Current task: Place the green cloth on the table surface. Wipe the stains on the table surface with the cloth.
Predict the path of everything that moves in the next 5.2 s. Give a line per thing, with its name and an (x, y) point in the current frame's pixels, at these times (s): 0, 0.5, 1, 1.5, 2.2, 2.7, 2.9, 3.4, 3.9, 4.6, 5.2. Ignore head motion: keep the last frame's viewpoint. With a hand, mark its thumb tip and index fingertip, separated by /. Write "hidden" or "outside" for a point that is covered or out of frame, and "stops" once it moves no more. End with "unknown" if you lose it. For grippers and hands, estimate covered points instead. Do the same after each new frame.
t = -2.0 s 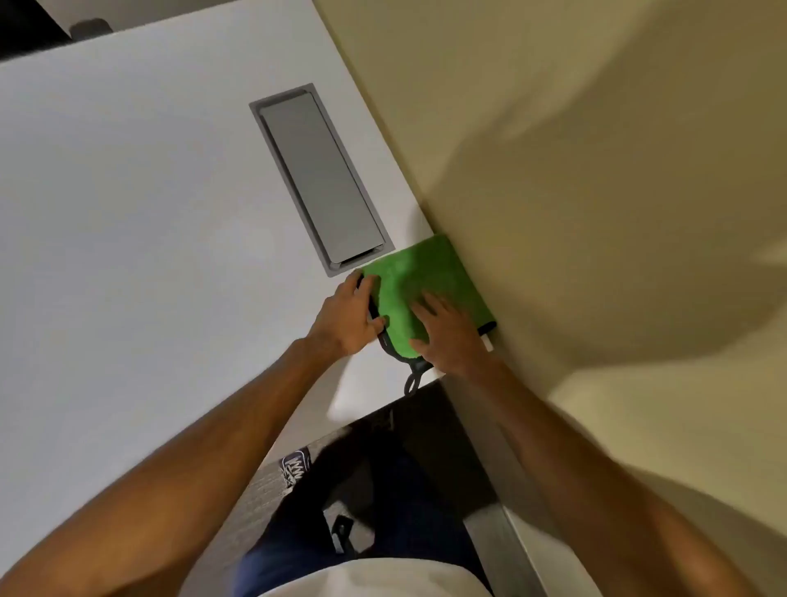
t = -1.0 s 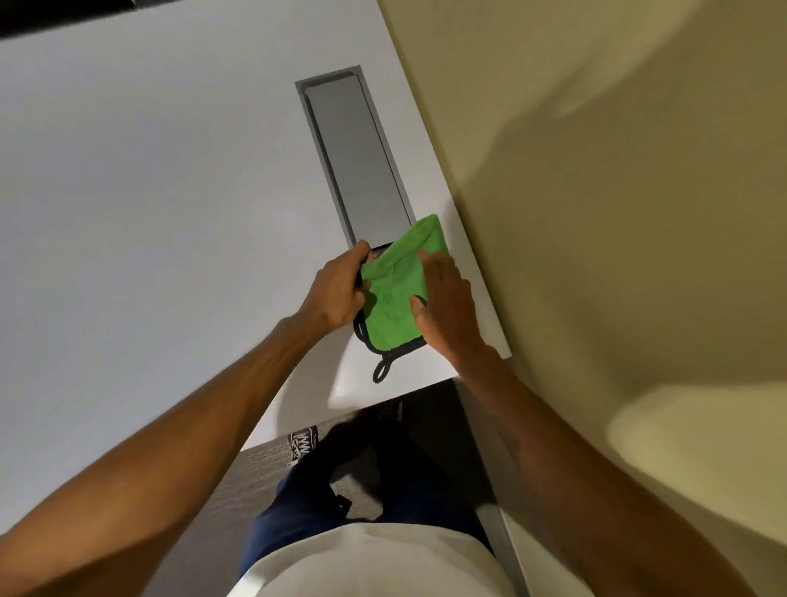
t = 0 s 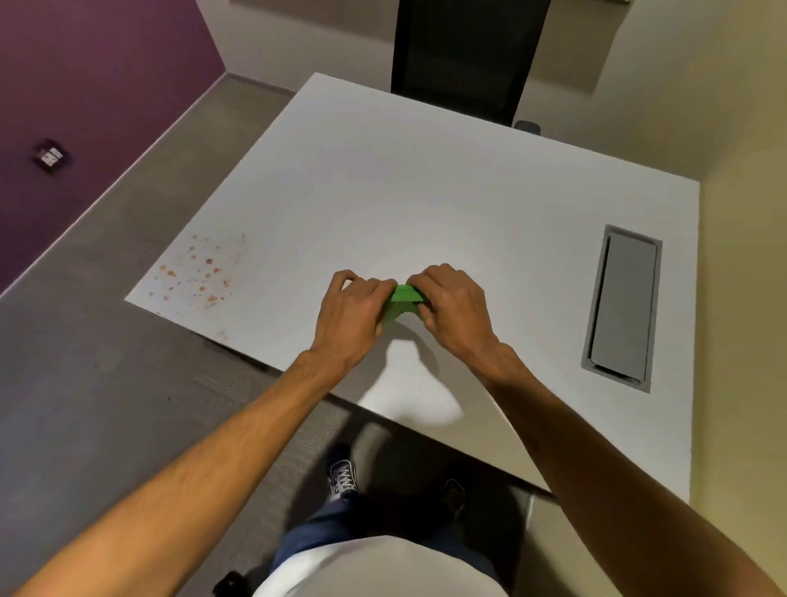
green cloth with black trim: (403, 299) (268, 300) (235, 309) (223, 315) (231, 319) (227, 276) (228, 270) (239, 299) (213, 261) (195, 275) (200, 258)
left hand: (386, 302)/(390, 289) (235, 292)/(232, 278) (195, 304)/(210, 290) (188, 305)/(198, 287) (246, 348)/(261, 316) (259, 277)/(256, 253) (261, 277)/(258, 251) (268, 323)/(274, 290) (239, 253)/(233, 235) (221, 274)/(220, 256) (223, 259)/(221, 244)
right hand: (424, 302)/(417, 293) (283, 282)/(295, 270) (264, 300)/(266, 292) (260, 297)/(261, 284) (294, 310)/(309, 288) (302, 312)/(319, 289) (305, 312)/(319, 286) (307, 312)/(318, 287) (306, 312)/(318, 286) (278, 262)/(289, 239) (279, 258)/(288, 234)

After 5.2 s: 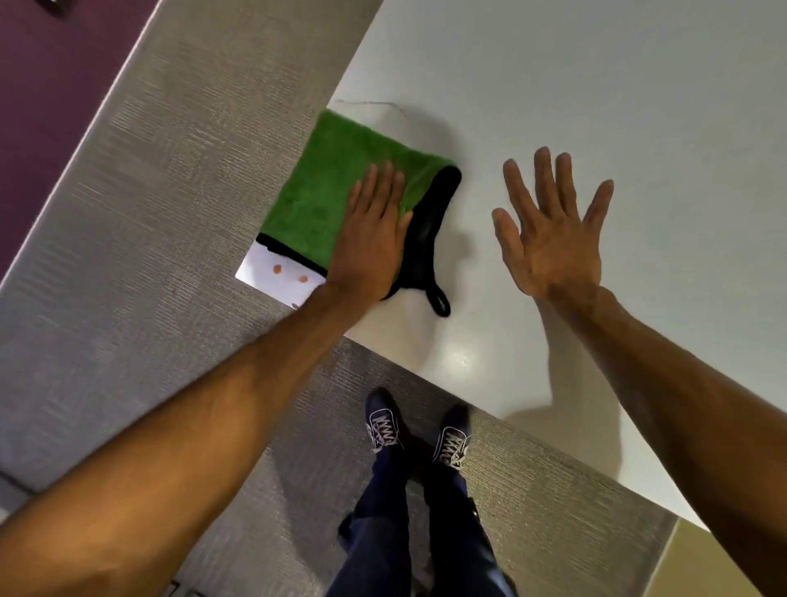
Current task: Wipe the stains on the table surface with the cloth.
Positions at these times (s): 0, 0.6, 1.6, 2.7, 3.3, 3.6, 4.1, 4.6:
green cloth with black trim: (358, 206) (356, 190) (384, 221) (410, 135) (334, 137) (318, 161) (305, 190) (313, 190)
left hand: (404, 212)/(391, 177) (397, 197)/(383, 164) (436, 224)/(426, 183) (459, 138)/(449, 97) (374, 115)/(345, 89) (356, 145)/(328, 116) (345, 193)/(321, 163) (383, 175)/(349, 132)

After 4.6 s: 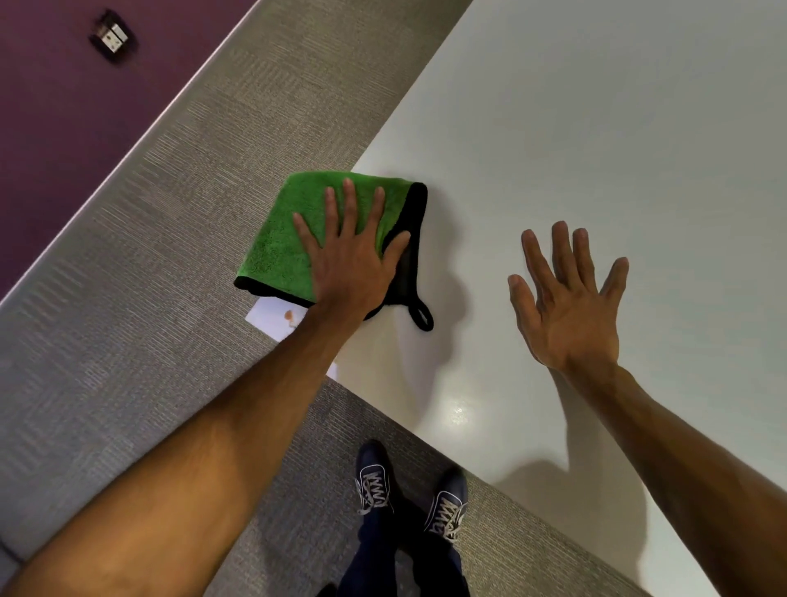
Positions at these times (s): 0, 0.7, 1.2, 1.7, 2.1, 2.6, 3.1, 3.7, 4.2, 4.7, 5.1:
green cloth with black trim: (334, 243) (328, 291) (325, 247) (332, 311) (342, 284) (358, 277) (360, 179) (329, 237) (340, 332) (309, 258) (305, 248)
left hand: (404, 234)/(374, 191) (366, 305)/(377, 261) (370, 241)/(361, 197) (373, 323)/(378, 278) (404, 275)/(386, 239) (418, 284)/(405, 247) (403, 165)/(388, 134) (375, 239)/(366, 213) (396, 353)/(390, 309) (346, 236)/(334, 202) (320, 239)/(324, 212)

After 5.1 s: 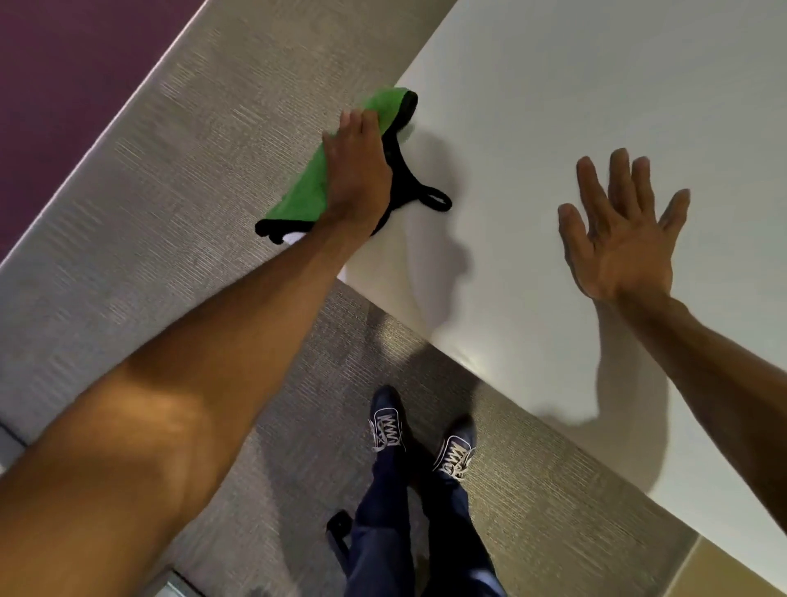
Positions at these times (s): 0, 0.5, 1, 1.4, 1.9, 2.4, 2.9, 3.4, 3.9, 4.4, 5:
green cloth with black trim: (346, 167) (321, 217) (325, 196) (317, 225) (328, 195) (359, 95) (371, 192) (382, 180) (393, 108) (358, 148) (334, 166)
left hand: (362, 158)/(367, 129) (354, 214)/(350, 165) (341, 193)/(341, 144) (345, 221)/(341, 172) (359, 188)/(357, 137) (359, 67)/(364, 38) (429, 221)/(437, 182) (449, 202)/(449, 148) (438, 74)/(416, 31) (383, 105)/(361, 130) (368, 131)/(338, 110)

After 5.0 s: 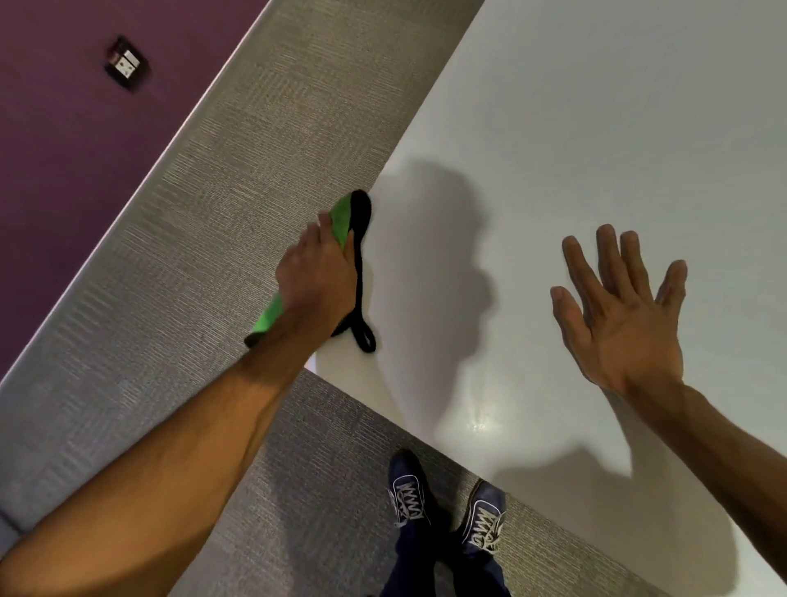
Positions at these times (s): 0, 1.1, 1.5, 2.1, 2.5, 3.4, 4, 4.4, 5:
green cloth with black trim: (320, 268) (389, 239) (386, 256) (395, 235) (402, 275) (375, 221) (364, 295) (379, 220) (369, 229)
left hand: (349, 234)/(318, 214) (452, 227)/(408, 190) (443, 261)/(407, 222) (449, 239)/(416, 199) (459, 295)/(427, 247) (410, 209)/(378, 178) (420, 309)/(391, 263) (410, 206)/(378, 170) (385, 217)/(362, 177)

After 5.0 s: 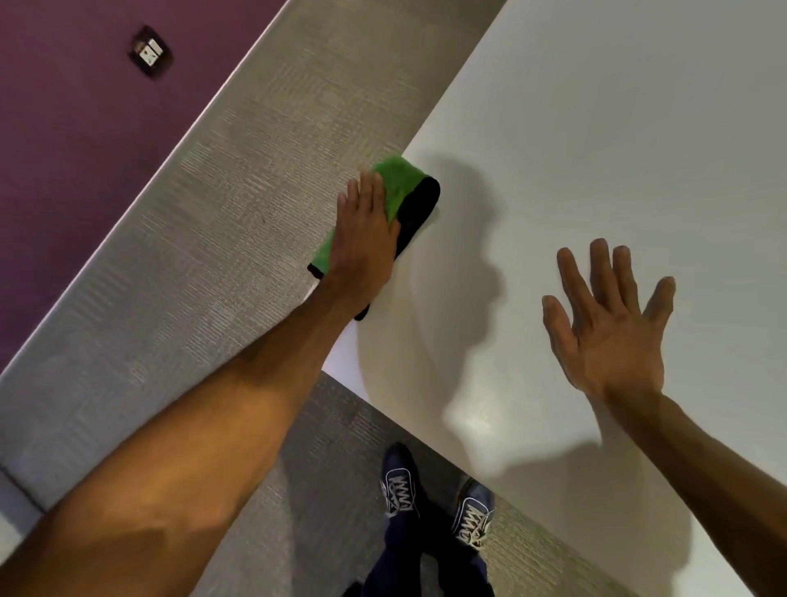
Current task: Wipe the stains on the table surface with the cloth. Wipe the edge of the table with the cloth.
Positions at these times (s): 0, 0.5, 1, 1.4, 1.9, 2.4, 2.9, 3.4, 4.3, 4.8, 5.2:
green cloth with black trim: (374, 230) (407, 346) (406, 341) (405, 343) (394, 294) (391, 259) (378, 276) (379, 286) (375, 322) (365, 325) (356, 327)
left hand: (390, 219)/(370, 180) (463, 396)/(442, 338) (447, 295)/(432, 244) (452, 356)/(414, 306) (424, 288)/(407, 250) (430, 281)/(400, 243) (407, 337)/(393, 296) (390, 369)/(372, 327) (390, 357)/(354, 314) unknown
right hand: (554, 301)/(572, 258) (560, 304)/(577, 252) (560, 302)/(579, 252) (560, 301)/(578, 252) (557, 302)/(577, 251) (554, 301)/(570, 252) (403, 256)/(403, 222) (335, 301)/(328, 252) (395, 313)/(382, 266) (449, 271)/(434, 230) (450, 265)/(443, 223)

